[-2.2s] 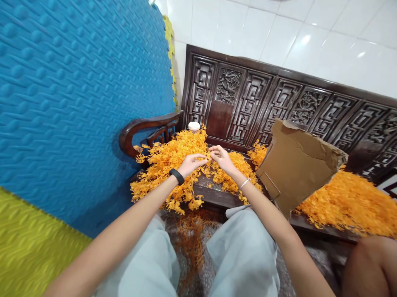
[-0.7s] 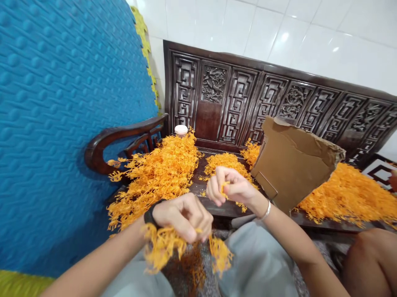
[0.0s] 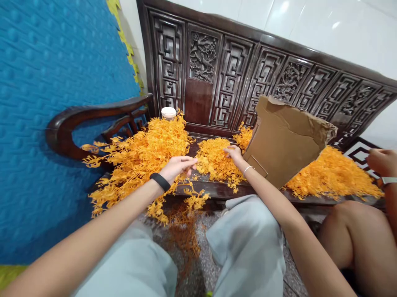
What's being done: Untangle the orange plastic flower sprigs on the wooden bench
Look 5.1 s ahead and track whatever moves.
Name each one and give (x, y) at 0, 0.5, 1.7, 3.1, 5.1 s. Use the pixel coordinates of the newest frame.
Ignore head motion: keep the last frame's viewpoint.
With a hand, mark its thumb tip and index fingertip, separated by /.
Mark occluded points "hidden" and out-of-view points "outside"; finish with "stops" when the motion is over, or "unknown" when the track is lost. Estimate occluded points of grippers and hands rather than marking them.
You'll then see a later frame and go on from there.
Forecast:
orange plastic flower sprig: (192, 192) (186, 188) (192, 190) (206, 212) (221, 197)
left hand: (199, 161)/(197, 165) (199, 162)/(199, 160) (192, 149)/(192, 158) (210, 165)/(202, 180) (222, 179)/(221, 187)
right hand: (223, 149)/(228, 147) (201, 149)/(199, 148) (207, 146)/(209, 146) (230, 149)/(231, 142) unknown

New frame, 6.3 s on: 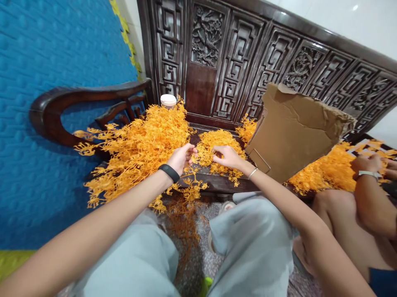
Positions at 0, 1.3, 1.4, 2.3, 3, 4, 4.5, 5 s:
orange plastic flower sprig: (192, 181) (191, 181) (191, 182) (188, 182) (189, 182) (197, 202) (184, 190) (183, 189)
left hand: (194, 147)/(196, 151) (189, 141)/(193, 150) (188, 141)/(193, 150) (185, 139)/(190, 148) (187, 143)/(190, 154) (204, 157)/(202, 167) (192, 152)/(191, 161) (190, 152)/(189, 160)
right hand: (213, 156)/(214, 158) (210, 157)/(215, 157) (209, 158)/(215, 155) (206, 158)/(210, 153) (212, 147)/(216, 149) unknown

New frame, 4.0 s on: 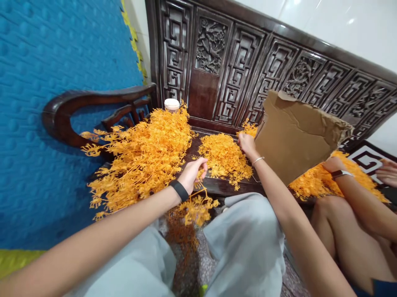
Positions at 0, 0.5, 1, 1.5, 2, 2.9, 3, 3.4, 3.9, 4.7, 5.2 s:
orange plastic flower sprig: (198, 204) (185, 192) (184, 191) (182, 191) (181, 191) (184, 188) (184, 187) (183, 186) (182, 190) (191, 195) (201, 192)
left hand: (205, 159)/(203, 170) (193, 155)/(192, 163) (192, 154)/(190, 163) (190, 154)/(189, 162) (189, 154)/(188, 162) (191, 152)/(188, 160) (190, 151)/(185, 160) (187, 149)/(183, 158) (194, 157)/(193, 163) (206, 162)/(205, 165) (212, 168)/(212, 172)

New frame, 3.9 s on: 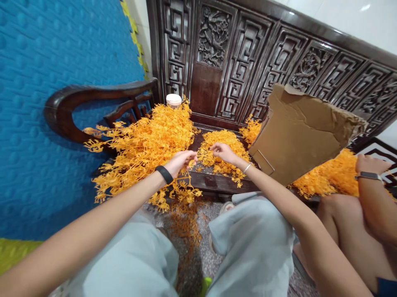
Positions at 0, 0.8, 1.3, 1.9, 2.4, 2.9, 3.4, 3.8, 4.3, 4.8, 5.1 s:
orange plastic flower sprig: (185, 186) (194, 192) (204, 189) (207, 213) (194, 183) (196, 179) (196, 180) (201, 176) (201, 172) (196, 167) (196, 164)
left hand: (197, 153)/(196, 160) (209, 159)/(209, 162) (215, 165)/(215, 169) (227, 192)/(224, 200) (205, 148)/(205, 154) (198, 139)/(200, 146) (201, 145)/(203, 149) (206, 142)/(209, 145) (202, 139)/(204, 141) (190, 135)/(193, 137) (188, 131)/(191, 133)
right hand: (214, 154)/(211, 152) (217, 144)/(214, 145) (236, 134)/(232, 133) (242, 143)/(238, 142) (231, 142)/(227, 141) (206, 145)/(205, 154) (212, 147)/(210, 152) (216, 136)/(217, 141) (210, 131)/(210, 133) (200, 126)/(201, 131) (199, 122)/(200, 127)

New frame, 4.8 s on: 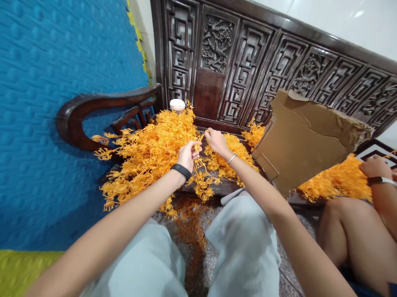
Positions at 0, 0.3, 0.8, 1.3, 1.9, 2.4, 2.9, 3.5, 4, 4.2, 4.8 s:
orange plastic flower sprig: (203, 172) (203, 170) (204, 172) (211, 221) (198, 201) (195, 188) (200, 181) (200, 183) (211, 188) (222, 191) (228, 216)
left hand: (198, 141)/(201, 143) (196, 137)/(199, 139) (197, 140)/(199, 142) (222, 183)/(224, 190) (207, 168)/(208, 174) (201, 153)/(202, 157) (191, 142)/(197, 153) (195, 145)/(202, 156) (215, 153)/(223, 161) (222, 154)/(230, 162) (237, 177)/(242, 195)
right hand: (206, 132)/(207, 136) (205, 128)/(206, 132) (206, 130)/(205, 134) (234, 133)/(232, 133) (236, 144)/(233, 141) (228, 142)/(224, 142) (215, 139)/(208, 151) (217, 153)/(215, 150) (226, 145)/(227, 147) (231, 145)/(229, 145) (239, 141)/(238, 140)

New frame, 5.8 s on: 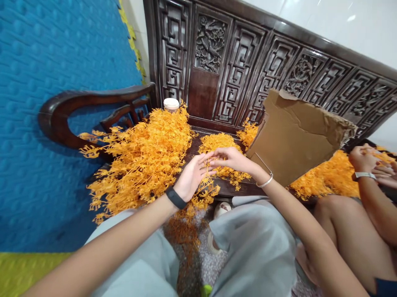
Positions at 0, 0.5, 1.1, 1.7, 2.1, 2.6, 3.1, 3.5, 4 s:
orange plastic flower sprig: (202, 190) (195, 184) (186, 189) (186, 188) (194, 187) (193, 204) (192, 178) stops
left hand: (204, 154)/(215, 153) (197, 153)/(209, 149) (195, 152)/(196, 152) (201, 154)/(202, 160) (204, 156)/(205, 160) (209, 172)/(208, 180) (190, 146)/(191, 151) (184, 145)/(186, 148) (184, 143)/(190, 144)
right hand: (210, 164)/(210, 162) (212, 156)/(211, 156) (212, 151)/(215, 152) (211, 147)/(210, 150) (226, 131)/(224, 132) (230, 143)/(230, 140) (207, 164)/(208, 164) (196, 165)/(190, 162) (195, 164)/(189, 163)

